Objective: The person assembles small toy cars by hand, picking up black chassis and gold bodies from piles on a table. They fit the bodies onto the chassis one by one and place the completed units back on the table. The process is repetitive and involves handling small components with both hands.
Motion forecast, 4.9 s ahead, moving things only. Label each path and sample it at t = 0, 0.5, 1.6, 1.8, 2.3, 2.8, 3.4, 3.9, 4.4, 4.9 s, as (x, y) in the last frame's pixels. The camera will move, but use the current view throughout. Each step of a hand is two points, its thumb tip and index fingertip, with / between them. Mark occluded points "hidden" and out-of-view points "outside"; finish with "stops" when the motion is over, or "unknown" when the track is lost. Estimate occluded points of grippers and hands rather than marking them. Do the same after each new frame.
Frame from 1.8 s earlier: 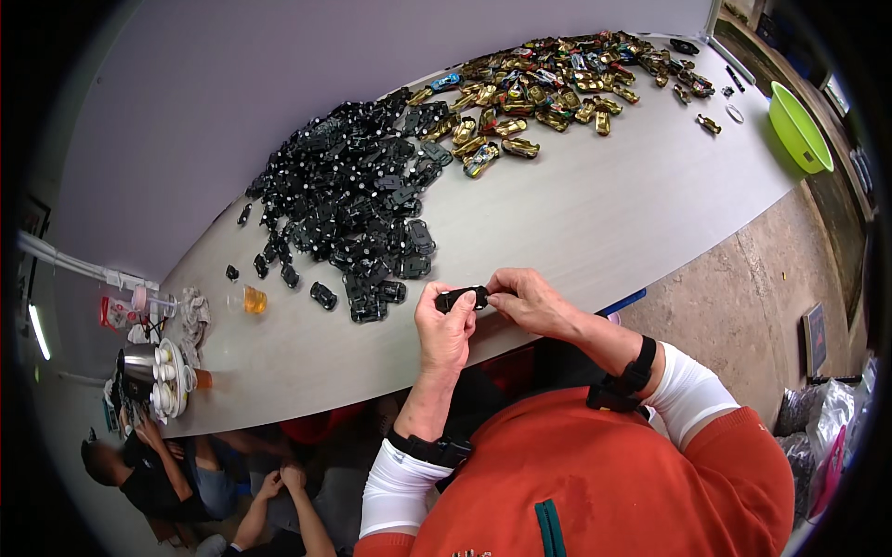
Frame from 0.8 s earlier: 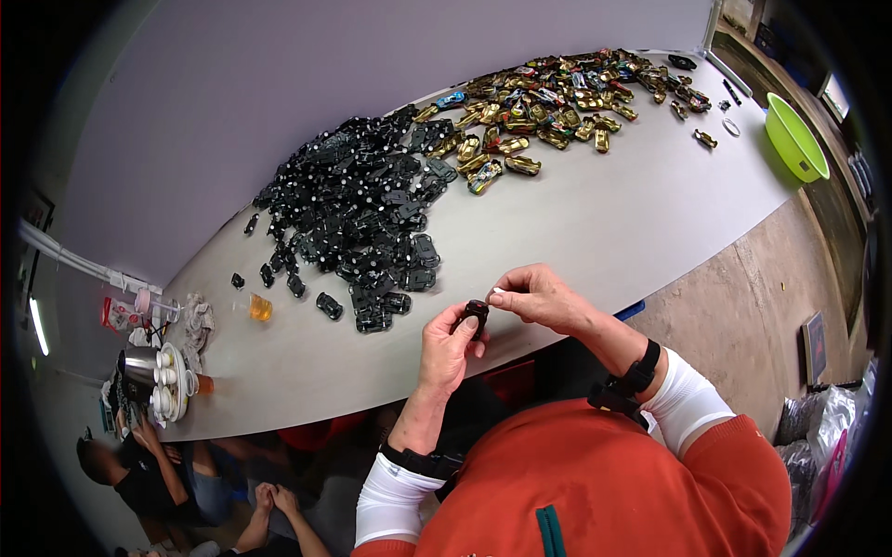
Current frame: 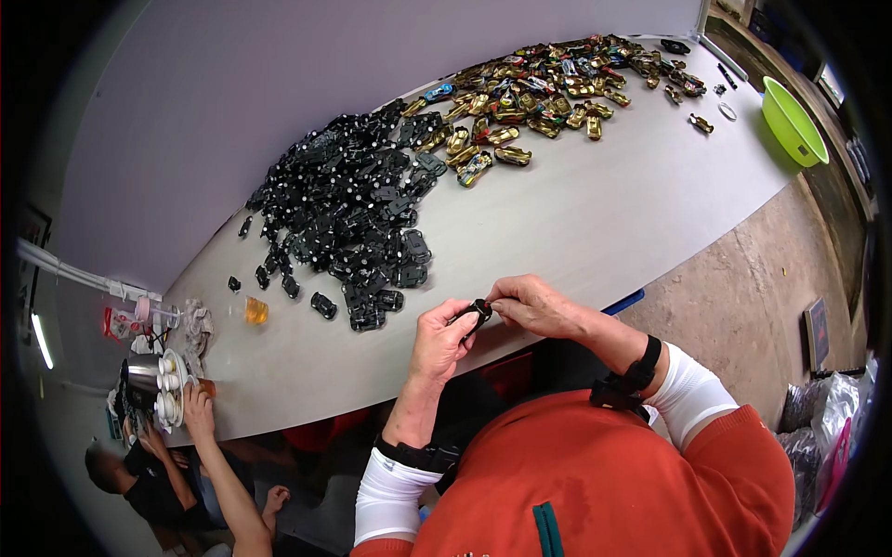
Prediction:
small dark screwdriver: hidden hidden (549, 265) (555, 262) (552, 255) (558, 260) (540, 282) hidden hidden hidden
pile of gold car bodies: (530, 96) (530, 96) (530, 96) (530, 96) (530, 96) (530, 96) (530, 96) (530, 96) (530, 96) (537, 118)
left hand: (475, 314)/(480, 307) (480, 314)/(486, 307) (475, 389)/(475, 376) (479, 391)/(478, 380) (468, 366)/(449, 349) (498, 343)/(474, 326) (477, 368)/(470, 356) (457, 369)/(455, 349) (483, 93)/(468, 78) (523, 108)/(505, 81)
right hand: (495, 304)/(492, 309) (496, 305)/(492, 307) (543, 244)/(537, 248) (549, 243)/(543, 248) (545, 238)/(542, 241) (552, 242)/(549, 244) (534, 268)/(532, 266) (604, 89)/(608, 71) (584, 57)/(591, 43) (548, 68)/(548, 58)

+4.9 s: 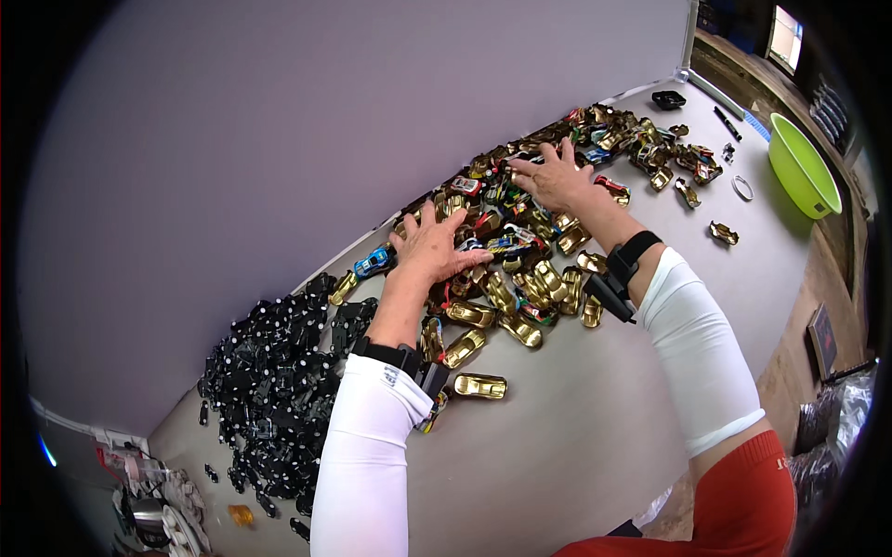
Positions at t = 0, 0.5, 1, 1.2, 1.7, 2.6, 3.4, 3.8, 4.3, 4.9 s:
pile of gold car bodies: (509, 265) (521, 311) (517, 360) (508, 373) (496, 396) (526, 300) stops
pile of black car chassis: (272, 390) (272, 390) (272, 390) (272, 390) (272, 390) (304, 400) (298, 416) (296, 428) stops
left hand: (489, 260)/(461, 212) (494, 346)/(482, 277) (485, 410)/(472, 358) (488, 417)/(471, 350) (312, 482)/(293, 462) (321, 410)/(281, 370) (357, 465)/(332, 433) (368, 487)/(337, 447) outside/(332, 548) (361, 554)/(328, 548)
right hand: (517, 182)/(515, 161) (505, 267)/(499, 236) (507, 348)/(487, 307) (518, 360)/(498, 320) (469, 495)/(424, 489) (490, 430)/(465, 413) (483, 442)/(455, 428) (474, 523)/(438, 521) (464, 525)/(439, 526) (456, 527)/(440, 527)

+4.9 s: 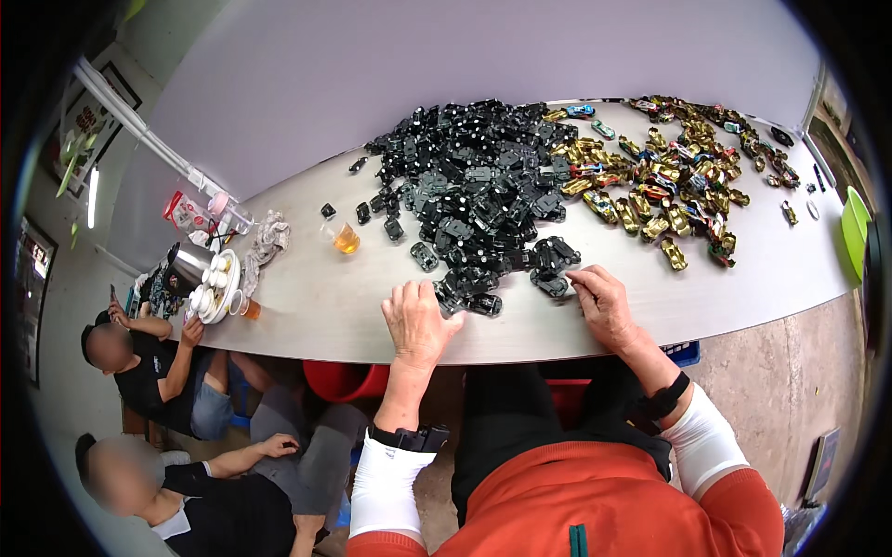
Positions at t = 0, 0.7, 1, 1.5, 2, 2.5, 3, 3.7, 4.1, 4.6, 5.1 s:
black toy car chassis: (447, 297) (539, 318) (561, 317) (557, 316) (553, 322) (556, 326) (556, 325) (556, 330) (558, 325) stops
gold toy car body: (673, 253) (673, 253) (673, 253) (673, 253) (660, 256) (659, 264) (653, 270) (654, 273) (657, 275) (600, 317) (587, 324)
left hand: (453, 313)/(428, 289) (551, 341)/(530, 301) (539, 322)/(552, 303) (550, 318)/(554, 302) (544, 324)/(553, 308) (546, 327)/(555, 308) (548, 326)/(560, 308) (545, 329)/(560, 311) (552, 331)/(557, 306) (553, 329)/(552, 301) (561, 334)/(560, 304)
right hand: (581, 287)/(572, 276) (558, 325)/(555, 328) (562, 327)/(561, 340) (586, 318)/(591, 310) (670, 264)/(667, 264) (666, 263)/(665, 269) (666, 262)/(670, 256) (662, 283)/(648, 265) (647, 267)/(671, 264) (600, 325)/(603, 304) (589, 334)/(590, 310)

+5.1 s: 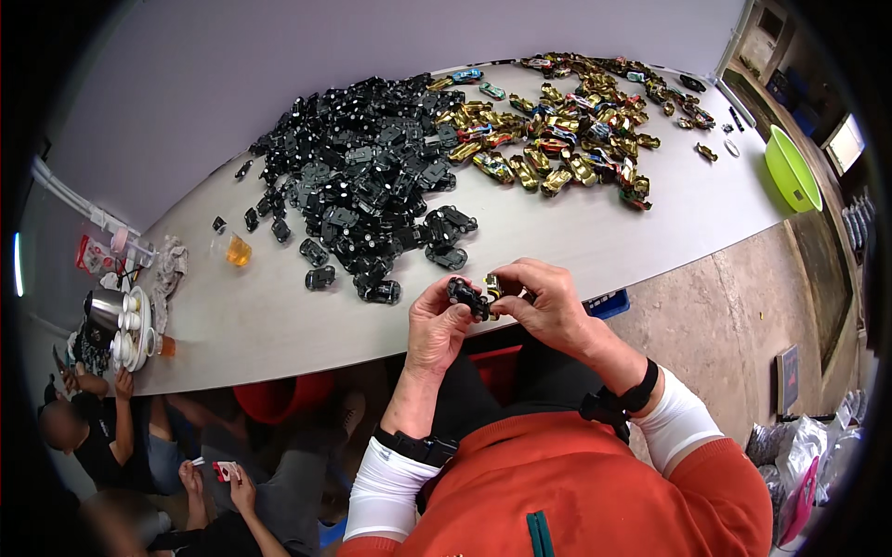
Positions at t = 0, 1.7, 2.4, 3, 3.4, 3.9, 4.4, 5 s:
black toy car chassis: (467, 298) (460, 291) (470, 287) (459, 292) (477, 316) (479, 300) (478, 306) (501, 378)
left hand: (468, 309)/(461, 278) (456, 283)/(446, 282) (476, 280)/(457, 281) (474, 290)/(466, 282) (496, 323)/(495, 312) (489, 307)/(489, 301) (492, 313)/(493, 301) (509, 378)/(507, 374)
right hand: (499, 304)/(494, 277) (500, 301)/(483, 294) (508, 304)/(497, 297) (501, 292)/(501, 297) (494, 310)/(498, 305) (510, 296)/(502, 297) (501, 304)/(500, 302) (505, 268)/(508, 261)

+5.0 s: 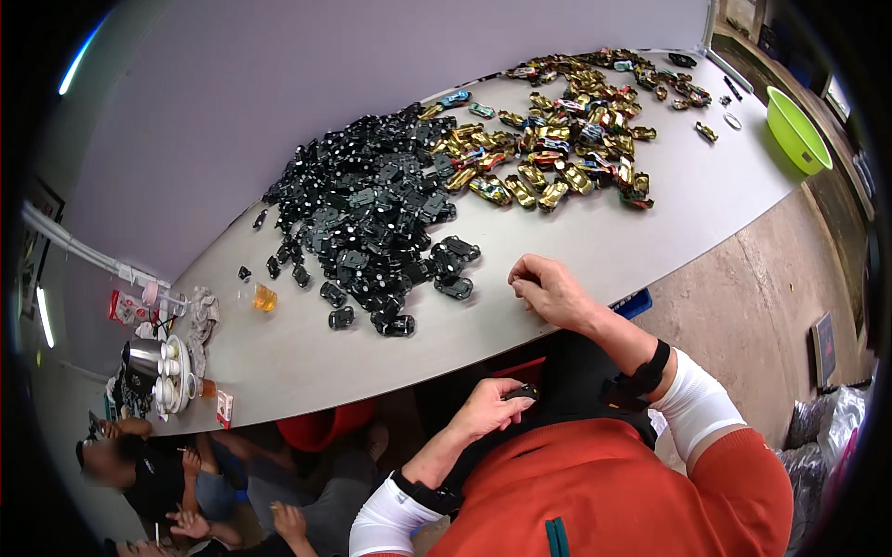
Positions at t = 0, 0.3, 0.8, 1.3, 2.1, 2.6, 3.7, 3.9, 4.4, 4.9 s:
small dark screwdriver: hidden hidden (514, 297) hidden hidden hidden (541, 285) (534, 295) hidden hidden
black toy car chassis: (453, 287) (454, 284) (469, 288) (471, 304) (474, 308) (472, 308) (474, 307) (477, 307) (482, 308) (484, 312)
gold car body with blue and white print: hidden hidden hidden hidden (539, 254) (563, 247) (520, 288) (512, 296) (498, 301) (497, 312)
gold toy car body: (553, 195) (553, 195) (553, 195) (549, 195) (503, 254) stops
left hand: (528, 393)/(528, 389) (526, 398)/(519, 379) (463, 295)/(462, 274) (464, 306)/(468, 291) (473, 312)/(473, 293) (467, 310)/(471, 290) (470, 314)/(468, 288) (476, 315)/(470, 288) (485, 316)/(476, 289) (495, 324)/(488, 299)
right hand: (508, 291)/(512, 283) (463, 301)/(482, 280) (483, 272)/(488, 307) (566, 211)/(556, 207) (539, 241)/(542, 243) (578, 217)/(572, 215) (522, 302)/(521, 287) (516, 311)/(512, 292) (509, 320)/(508, 295) (505, 329)/(484, 296)

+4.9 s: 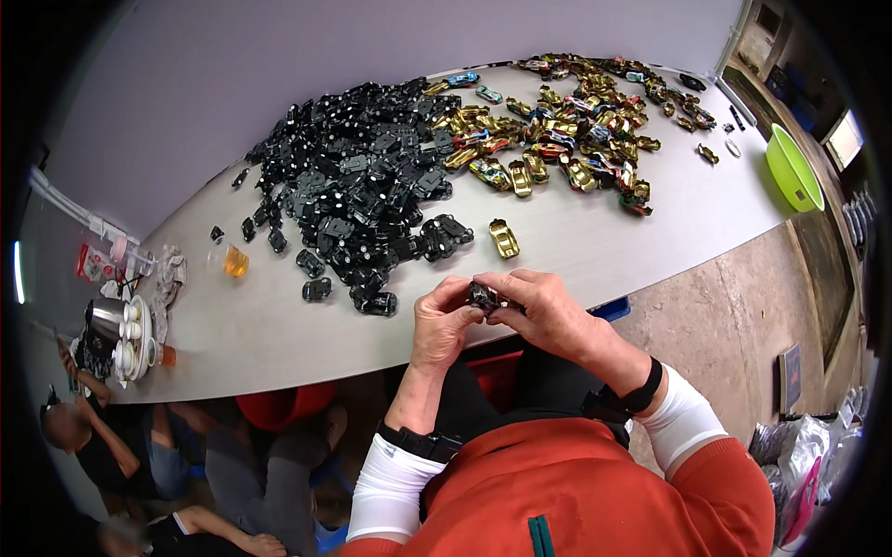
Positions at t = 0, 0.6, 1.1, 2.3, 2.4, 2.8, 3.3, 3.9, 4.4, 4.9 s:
black toy car chassis: (481, 297) (495, 304) (490, 302) (501, 306) (499, 307) (491, 302) (507, 308) (502, 318) (490, 312) (467, 293)
gold car body with blue and white print: (489, 298) (501, 304) (497, 304) (508, 307) (505, 308) (498, 303) (514, 307) (509, 319) hidden hidden
left hand: (486, 311)/(480, 284) (501, 319)/(493, 291) (494, 318)/(486, 290) (504, 317)/(501, 290) (503, 316)/(501, 289) (485, 304)/(495, 283) (497, 311)/(501, 286) (503, 325)/(503, 292) (494, 297)/(481, 289) (461, 284)/(466, 282)
right hand: (497, 316)/(482, 279) (509, 316)/(489, 281) (508, 317)/(489, 283) (517, 320)/(498, 286) (515, 323)/(498, 287) (503, 329)/(502, 282) (512, 323)/(505, 291) (517, 331)/(505, 300) (504, 325)/(498, 301) (516, 287)/(508, 293)

